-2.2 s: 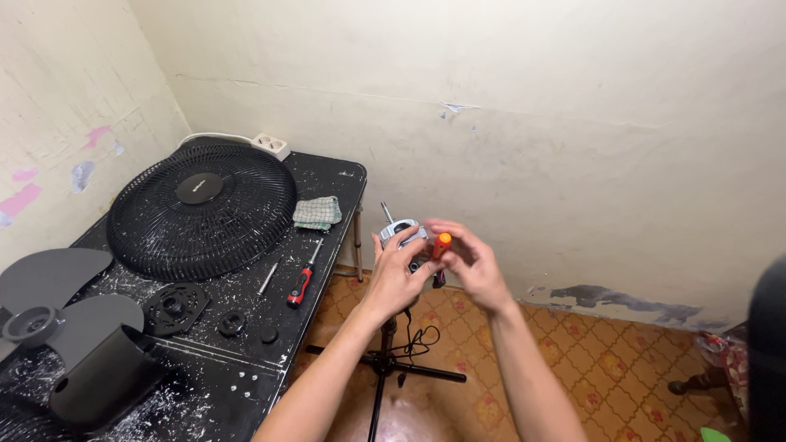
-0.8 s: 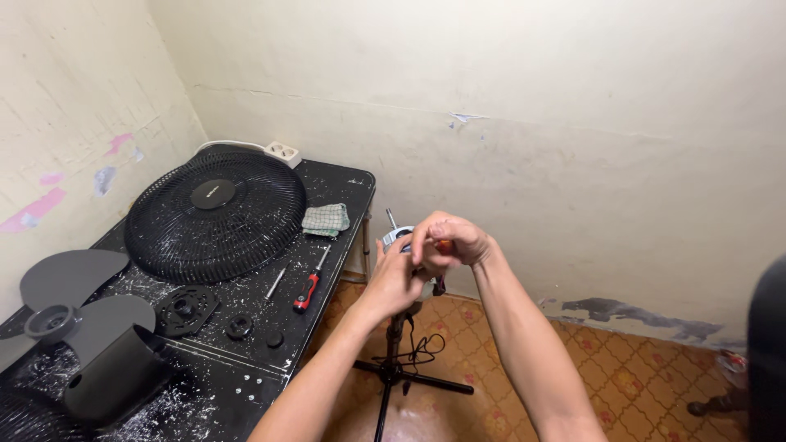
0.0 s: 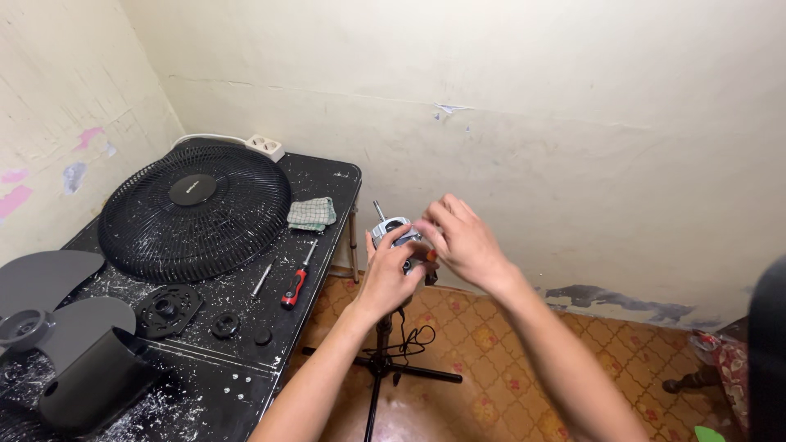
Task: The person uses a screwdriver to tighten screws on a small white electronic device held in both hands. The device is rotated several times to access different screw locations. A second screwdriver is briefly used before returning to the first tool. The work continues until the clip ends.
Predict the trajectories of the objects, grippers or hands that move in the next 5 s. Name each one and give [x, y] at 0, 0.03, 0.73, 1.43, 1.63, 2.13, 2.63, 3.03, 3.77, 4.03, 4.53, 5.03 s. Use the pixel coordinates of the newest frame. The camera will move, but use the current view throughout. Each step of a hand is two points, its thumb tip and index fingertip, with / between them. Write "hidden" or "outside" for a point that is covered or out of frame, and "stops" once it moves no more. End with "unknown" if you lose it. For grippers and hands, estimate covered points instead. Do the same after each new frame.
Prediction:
small orange-red screwdriver: [431, 255] [431, 256] [439, 241] [447, 228] [435, 264] [354, 276] [269, 272] [272, 285] stops
large red and black screwdriver: [298, 277] [298, 277] [298, 277] [298, 277] [298, 277] [298, 277] [298, 277] [298, 277] [288, 244] [327, 227] [447, 256] [514, 279]
left hand: [428, 271]/[424, 251] [429, 273]/[424, 252] [431, 288]/[382, 225] [427, 287]/[370, 225] [420, 284]/[391, 253] [355, 292]/[351, 279] [273, 284]/[263, 281] [273, 291]/[264, 285] [294, 261]/[280, 270] [346, 256]/[330, 239] [451, 282]/[434, 264] [427, 282]/[419, 247]
right hand: [420, 225]/[428, 225] [418, 232]/[430, 227] [435, 260]/[435, 252] [452, 232]/[449, 227] [438, 242]/[434, 238] [407, 271]/[412, 257] [413, 282]/[428, 251] [411, 282]/[423, 256] [424, 293]/[457, 254] [428, 297]/[439, 267] [457, 292]/[466, 263] [554, 249]/[529, 262]

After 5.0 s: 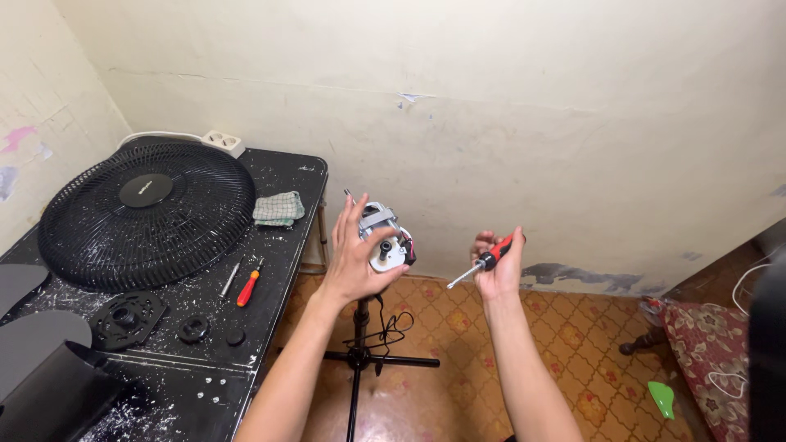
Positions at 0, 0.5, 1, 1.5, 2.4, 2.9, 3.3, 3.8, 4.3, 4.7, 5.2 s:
large red and black screwdriver: [488, 260] [452, 215] [434, 196] [431, 195] [427, 187] [426, 193] [419, 204] [425, 210] [419, 213] [414, 216] [422, 209]
left hand: [406, 269]/[396, 235] [405, 274]/[392, 249] [404, 277]/[395, 259] [403, 276]/[395, 259] [402, 274]/[394, 256] [402, 274]/[392, 254] [408, 260]/[394, 234] [409, 244]/[407, 238] [407, 246]/[413, 246] [407, 246]/[409, 243] [413, 258]/[413, 242]
right hand: [522, 229]/[500, 242] [483, 177]/[467, 182] [455, 162]/[445, 165] [452, 157]/[443, 157] [444, 149]/[436, 146] [441, 170]/[429, 166] [421, 200]/[412, 192] [443, 168]/[423, 159] [414, 169]/[420, 190] [431, 152]/[419, 177] [413, 195]/[401, 205]

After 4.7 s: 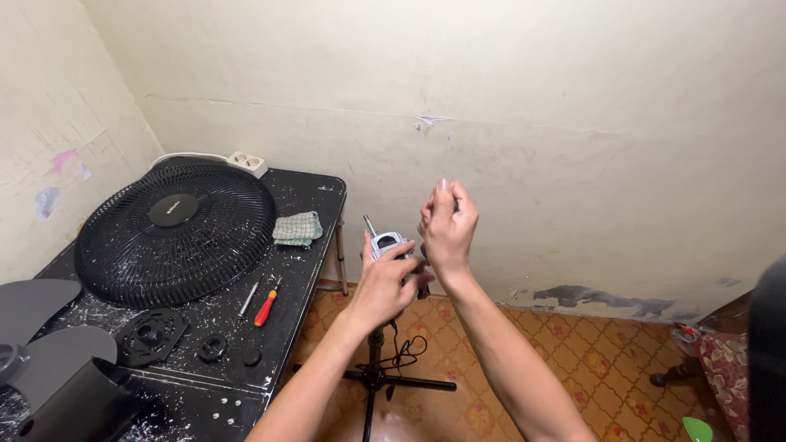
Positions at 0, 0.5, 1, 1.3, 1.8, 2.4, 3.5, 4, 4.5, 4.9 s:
large red and black screwdriver: [426, 250] [434, 247] [424, 245] [433, 249] [425, 250] [437, 237] [459, 241] [421, 286] [407, 328] [365, 294]
left hand: [422, 275]/[425, 272] [428, 287]/[429, 271] [429, 298]/[413, 263] [429, 294]/[410, 261] [431, 293]/[412, 260] [430, 293]/[413, 263] [422, 307]/[396, 253] [408, 316]/[426, 288] [386, 340]/[380, 318] [410, 318]/[359, 281]
right hand: [445, 184]/[434, 208] [426, 228]/[415, 237] [415, 199]/[409, 206] [457, 189]/[445, 187] [428, 214]/[406, 206] [451, 181]/[448, 207] [478, 221]/[470, 223] [438, 293]/[428, 293] [451, 291]/[443, 275] [403, 320]/[398, 274]

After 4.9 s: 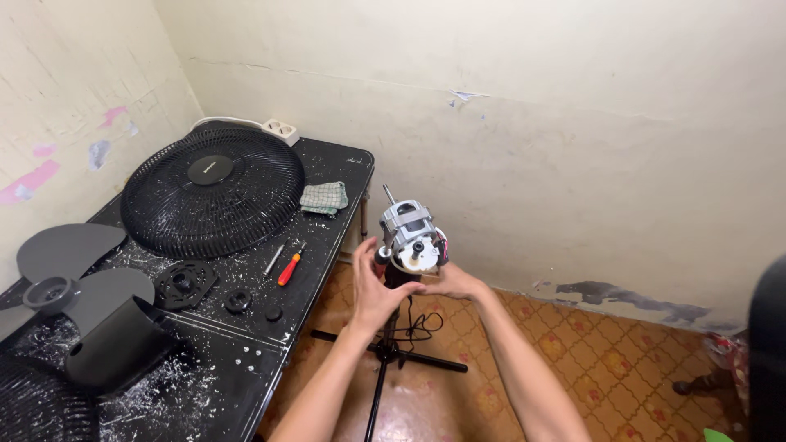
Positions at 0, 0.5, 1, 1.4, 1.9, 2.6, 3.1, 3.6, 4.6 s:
large red and black screwdriver: [382, 258] [379, 240] [384, 249] [363, 255] [359, 260] [368, 265] [370, 259] [394, 209] [478, 269]
silver and white fan motor on black stand: [413, 235] [415, 234] [437, 248] [418, 249] [411, 265] [411, 268] [411, 266] [418, 265] [421, 255]
left hand: [423, 285]/[377, 245] [425, 277]/[409, 252] [428, 293]/[407, 244] [407, 289]/[385, 253] [391, 288]/[381, 273] [399, 294]/[387, 272] [399, 288]/[386, 264] [409, 275]/[373, 228] [424, 289]/[396, 247]
right hand: [417, 290]/[416, 245] [398, 278]/[399, 255] [413, 283]/[445, 262] [422, 298]/[454, 271] [406, 309]/[412, 285] [411, 313]/[408, 291] [399, 288]/[407, 255] [389, 223]/[386, 214] [486, 280]/[477, 260]

